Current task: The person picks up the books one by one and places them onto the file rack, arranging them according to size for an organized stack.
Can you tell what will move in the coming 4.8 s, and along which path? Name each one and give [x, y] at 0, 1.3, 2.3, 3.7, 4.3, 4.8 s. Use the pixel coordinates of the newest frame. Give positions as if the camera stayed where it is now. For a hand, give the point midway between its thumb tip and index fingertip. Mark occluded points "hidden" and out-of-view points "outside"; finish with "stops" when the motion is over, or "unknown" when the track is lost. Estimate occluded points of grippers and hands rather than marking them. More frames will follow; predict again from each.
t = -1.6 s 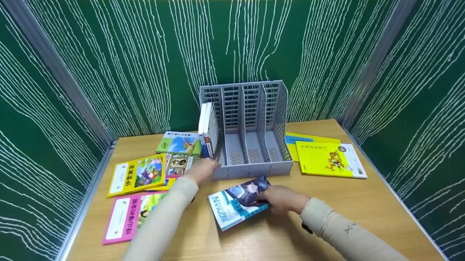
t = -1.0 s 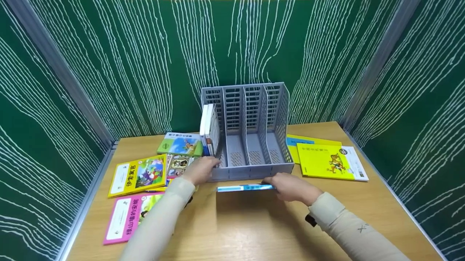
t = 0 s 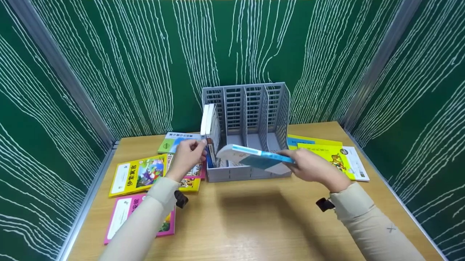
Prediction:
blue and white illustrated book: [257, 159] [252, 148] [230, 131] [213, 128] [219, 129] [221, 125]
left hand: [215, 144] [234, 138] [214, 119] [222, 129] [228, 133] [230, 130]
right hand: [289, 159] [281, 148] [274, 147] [276, 165] stops

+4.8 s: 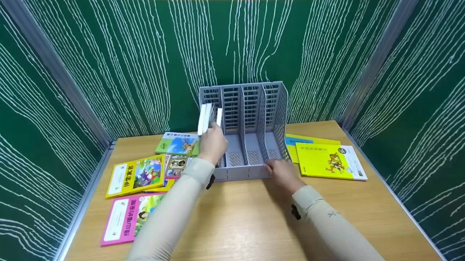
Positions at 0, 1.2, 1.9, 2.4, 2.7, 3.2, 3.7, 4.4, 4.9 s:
left hand: [228, 130] [223, 123] [226, 124] [237, 145] [239, 159] [234, 168] stops
right hand: [275, 167] [274, 166] [282, 152] [304, 149] [311, 156] [318, 170] [317, 174] [315, 175] [314, 164]

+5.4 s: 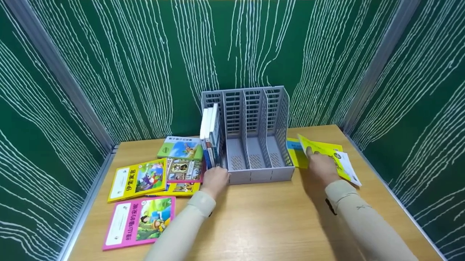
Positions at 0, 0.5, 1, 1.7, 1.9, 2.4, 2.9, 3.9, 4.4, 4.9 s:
yellow-green book with white band: [330, 158] [312, 135] [310, 133] [315, 126] [310, 129] [290, 136] [274, 143] [258, 138] [249, 120] [236, 117]
left hand: [236, 173] [237, 174] [237, 174] [241, 163] [251, 160] [272, 160] [278, 157] [267, 145] [252, 132] [243, 128]
right hand: [319, 152] [324, 136] [331, 127] [347, 123] [343, 125] [327, 136] [312, 144] [301, 138] [290, 144] [281, 160]

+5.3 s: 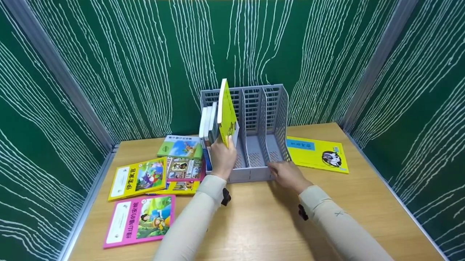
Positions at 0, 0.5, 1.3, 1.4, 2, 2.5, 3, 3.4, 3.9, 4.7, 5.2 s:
yellow-green book with white band: [227, 118] [229, 127] [226, 134] [226, 135] stops
yellow book with blue label: [317, 154] [317, 154] [317, 154] [317, 154] [317, 154] [317, 154] [317, 154] [310, 153] [312, 162] [312, 173] [312, 172]
left hand: [239, 132] [241, 141] [240, 153] [240, 153] [240, 149] [241, 164] [240, 170] stops
right hand: [277, 165] [278, 168] [277, 166] [277, 166] [276, 166] [302, 150] [311, 159] [309, 165] [314, 175] [318, 190] [311, 188]

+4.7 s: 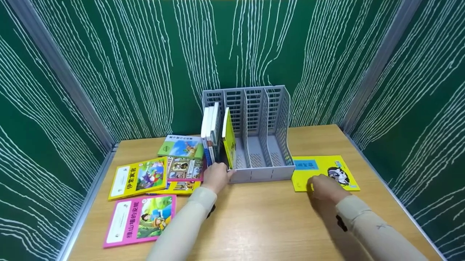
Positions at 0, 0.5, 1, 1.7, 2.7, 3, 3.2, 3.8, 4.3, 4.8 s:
yellow book with blue label: [324, 173] [325, 172] [325, 172] [328, 177] [320, 146] [321, 135] [324, 129] [321, 119] [293, 131] [279, 138]
left hand: [241, 172] [241, 171] [240, 172] [240, 172] [240, 172] [241, 172] [240, 171] [252, 158] [275, 154] [278, 150]
right hand: [319, 191] [312, 189] [312, 186] [312, 177] [336, 139] [341, 133] [346, 130] [353, 125] [329, 134] [314, 141]

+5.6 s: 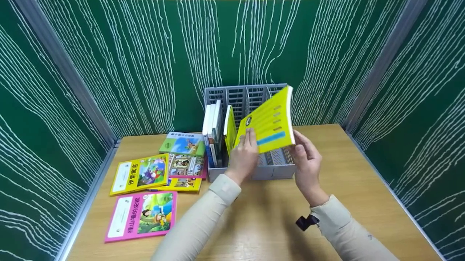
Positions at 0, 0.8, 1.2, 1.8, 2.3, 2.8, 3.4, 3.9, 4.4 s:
yellow book with blue label: [264, 125] [236, 108] [239, 120] [244, 127] [245, 130] [242, 134] [235, 135] stops
left hand: [265, 135] [248, 125] [248, 132] [251, 140] [252, 144] [253, 153] [246, 156] [244, 154] [237, 156]
right hand: [304, 135] [282, 160] [280, 165] stops

